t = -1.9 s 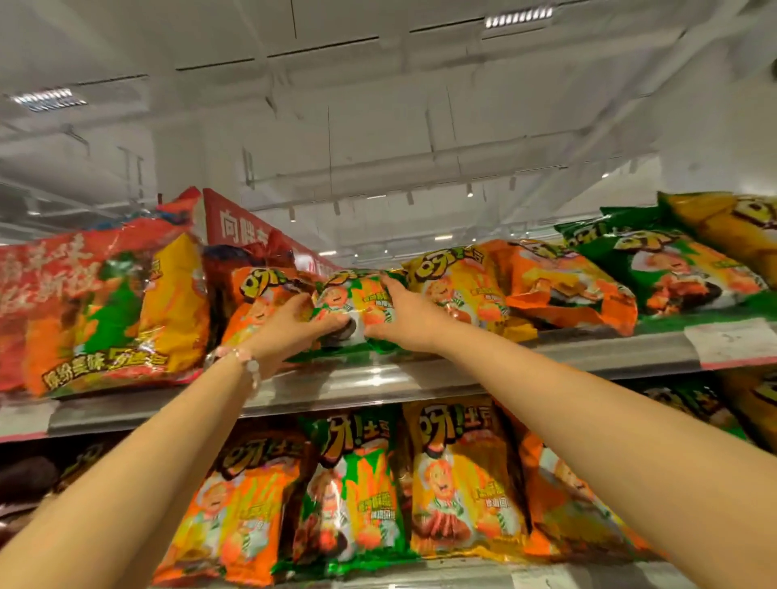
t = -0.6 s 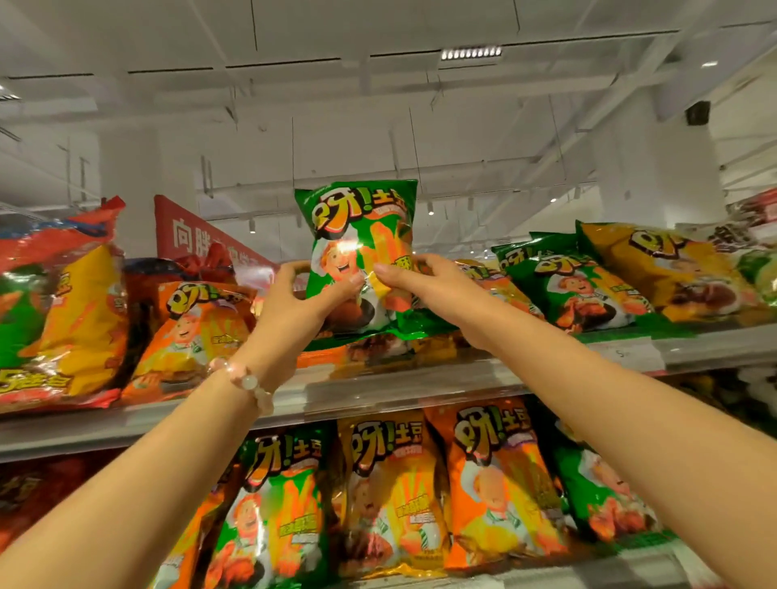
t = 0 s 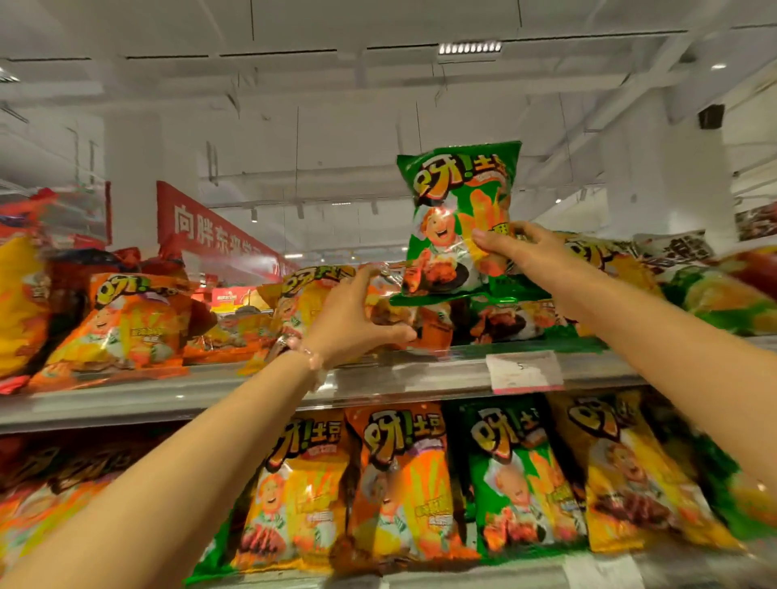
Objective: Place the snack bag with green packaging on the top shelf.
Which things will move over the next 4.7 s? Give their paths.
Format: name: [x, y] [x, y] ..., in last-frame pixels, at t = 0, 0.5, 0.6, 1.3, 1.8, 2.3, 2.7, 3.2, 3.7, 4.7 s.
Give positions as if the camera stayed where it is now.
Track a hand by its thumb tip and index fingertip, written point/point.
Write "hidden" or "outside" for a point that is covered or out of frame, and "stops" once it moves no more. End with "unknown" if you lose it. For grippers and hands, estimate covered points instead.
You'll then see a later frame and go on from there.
green snack bag: [461, 222] [515, 230] [517, 232] [456, 213] [336, 251] [351, 261] [380, 262] [427, 265] [488, 259] [453, 258]
orange snack bag: [413, 313] [410, 307] [410, 307] [340, 252] [179, 283] [222, 321] stops
yellow snack bag: [613, 267] [613, 267] [613, 267] [613, 267] [613, 267] [613, 267] [613, 267] [613, 267] [582, 281] [582, 243]
left hand: [414, 334]/[382, 270] [428, 333]/[403, 292] [426, 332]/[401, 295] [344, 284]/[318, 235] [176, 326]/[147, 282] [212, 350]/[197, 316] [212, 308]/[202, 298] [450, 292]/[421, 273] [522, 294]/[470, 270] [485, 287]/[442, 266]
right hand: [471, 225]/[491, 223] [535, 232]/[539, 230] [536, 237]/[540, 234] [475, 217]/[480, 223] [350, 259]/[364, 257] [363, 274]/[376, 266] [399, 280]/[416, 267] [454, 285]/[462, 275] [614, 259]/[629, 231] [622, 238]/[627, 237]

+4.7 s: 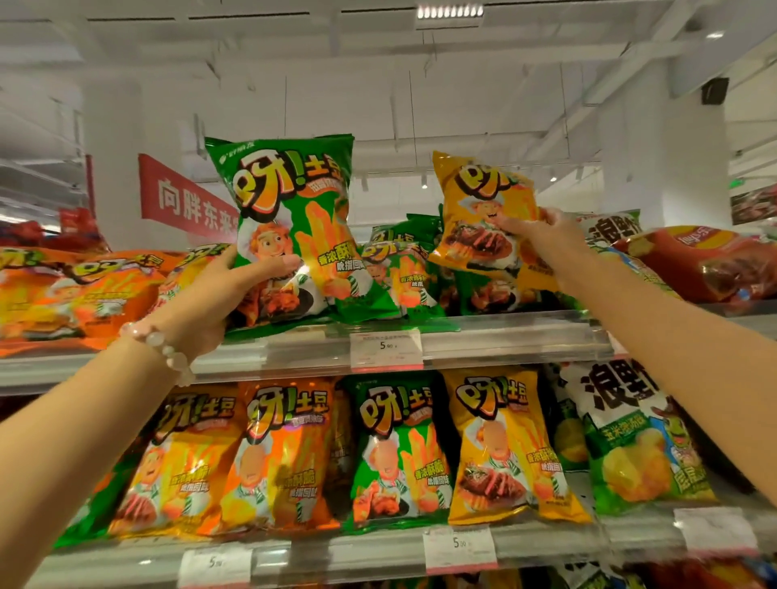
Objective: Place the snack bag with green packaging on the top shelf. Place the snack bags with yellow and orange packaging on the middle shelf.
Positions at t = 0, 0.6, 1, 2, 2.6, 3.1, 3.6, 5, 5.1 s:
green snack bag: [291, 233] [138, 253] [118, 259] [364, 227] [496, 218] [493, 263] [491, 264] [494, 259] [494, 259]
yellow snack bag: [488, 221] [292, 235] [278, 267] [287, 285] stops
yellow snack bag: [506, 446] [506, 446] [506, 446] [506, 446] [506, 446] [506, 446] [506, 446] [506, 446] [490, 435]
left hand: [307, 264]/[295, 243] [120, 289]/[149, 266] [77, 299]/[124, 268] [369, 257]/[362, 237] [429, 363]/[419, 283] [429, 366]/[417, 288] [430, 365]/[418, 286] [435, 562]/[420, 447] [435, 563]/[420, 447]
right hand: [494, 215]/[512, 215] [298, 231]/[345, 217] [277, 268]/[324, 252] [354, 216]/[400, 176] [495, 224]/[544, 185] [492, 249]/[524, 236] [501, 256]/[532, 246] [484, 480]/[505, 402] [486, 479]/[507, 403]

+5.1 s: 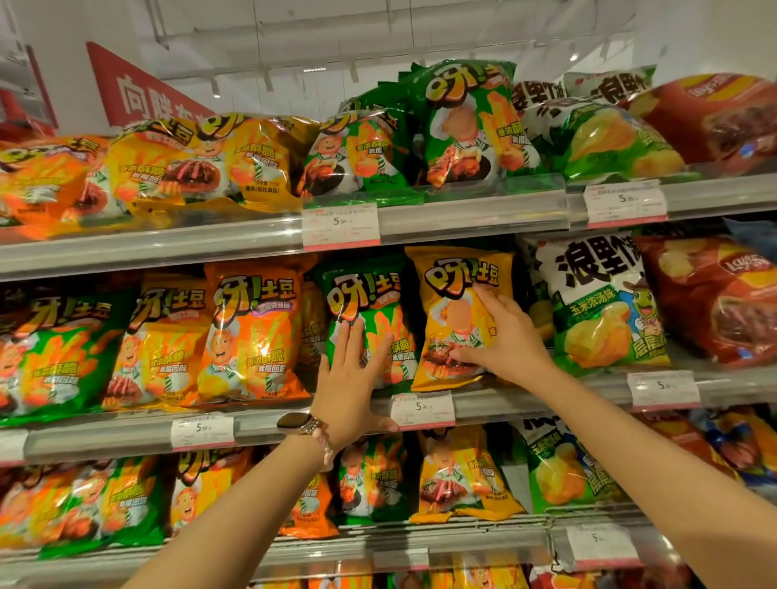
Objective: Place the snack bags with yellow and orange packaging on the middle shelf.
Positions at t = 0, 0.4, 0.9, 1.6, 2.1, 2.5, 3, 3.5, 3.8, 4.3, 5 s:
yellow snack bag: [459, 316] [458, 311] [362, 328] [302, 328] [243, 332] [243, 334] [222, 336] stops
orange snack bag: [253, 332] [253, 332] [253, 332] [181, 332] [100, 346] [101, 346] [117, 346] [147, 344] [152, 343] [146, 344] [94, 339]
green snack bag: [58, 356] [58, 356] [58, 356] [58, 356] [58, 356] [58, 356] [58, 356] [58, 356] [79, 350] [20, 348] outside
left hand: [400, 422]/[387, 327] [397, 421]/[390, 327] [286, 361]/[228, 300] [216, 366]/[165, 292] [136, 379]/[80, 308] [126, 382]/[77, 307] [117, 386]/[77, 310] [54, 366]/outside [69, 373]/[11, 337] outside outside
right hand: [449, 352]/[476, 283] [454, 340]/[477, 282] [367, 370]/[392, 296] [297, 362]/[329, 292] [230, 364]/[263, 304] [226, 364]/[262, 311] [106, 370]/[167, 307] [127, 359]/[183, 303] [130, 359]/[185, 304] [114, 355]/[167, 300] [52, 358]/[103, 314]

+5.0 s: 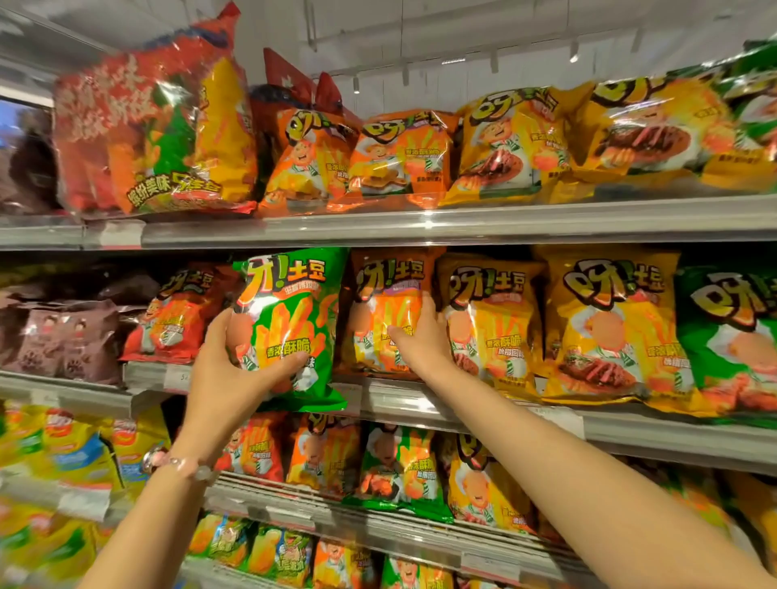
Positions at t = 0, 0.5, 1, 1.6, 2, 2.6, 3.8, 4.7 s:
green snack bag: [287, 328] [308, 328] [405, 335] [594, 343] outside outside outside outside
left hand: [307, 361]/[237, 304] [328, 367]/[260, 307] [434, 384]/[356, 313] [630, 426]/[540, 318] outside/[717, 305] outside outside outside/[767, 535]
right hand: [391, 324]/[425, 286] [384, 331]/[396, 310] [409, 347]/[460, 292] [573, 359]/[647, 299] outside outside outside outside

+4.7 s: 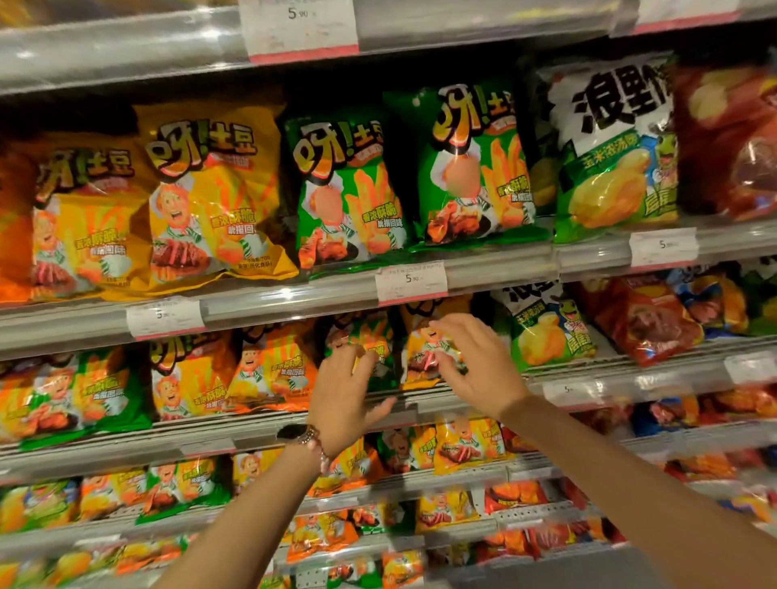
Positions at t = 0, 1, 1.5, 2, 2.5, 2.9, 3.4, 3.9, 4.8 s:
yellow snack bag: [431, 344] [433, 343] [413, 350] [357, 362] [355, 356] [338, 355] [297, 366] [266, 364] [268, 366]
orange snack bag: [274, 367] [274, 367] [274, 367] [282, 367] [271, 367] [220, 390] [145, 443] [38, 446] [58, 427]
left hand: [390, 402]/[372, 357] [351, 397]/[376, 344] [347, 402]/[351, 354] [301, 386]/[257, 354] [281, 380]/[249, 340] [219, 424]/[201, 359] [136, 526]/[125, 420] [62, 521]/[3, 448] [60, 493]/[25, 418]
right hand: [437, 350]/[432, 321] [425, 351]/[455, 310] [406, 359]/[434, 305] [347, 378]/[388, 313] [345, 368]/[389, 303] [329, 364]/[369, 299] [284, 374]/[333, 316] [253, 370]/[307, 322] [49, 465]/[172, 389]

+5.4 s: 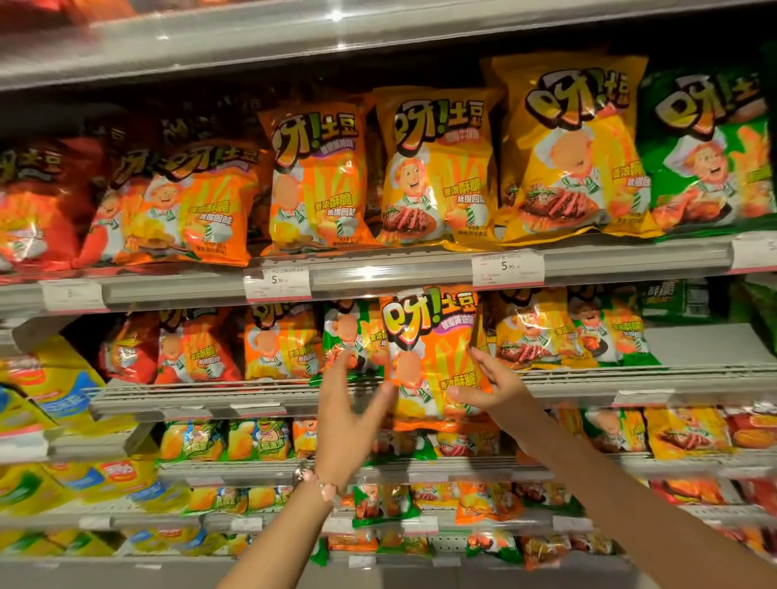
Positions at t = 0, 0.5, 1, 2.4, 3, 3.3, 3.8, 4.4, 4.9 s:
orange snack bag: [435, 356] [440, 354] [447, 352] [357, 336] stops
green snack bag: [352, 338] [359, 336] [358, 337] [237, 401] [367, 386] [444, 378] [610, 364] [722, 320] [682, 322]
left hand: [397, 383]/[352, 339] [368, 350]/[316, 339] [359, 342]/[319, 339] [230, 461]/[211, 445] [356, 450]/[337, 419] [437, 437]/[417, 405] [539, 353]/[530, 350] [573, 376]/[568, 307] [548, 372]/[557, 308]
right hand: [445, 387]/[464, 346] [457, 386]/[472, 347] [464, 376]/[472, 340] [365, 344]/[389, 323] [364, 395]/[420, 333] [436, 391]/[501, 328] [627, 361]/[683, 319] [753, 297]/[776, 275] [713, 310]/[715, 299]

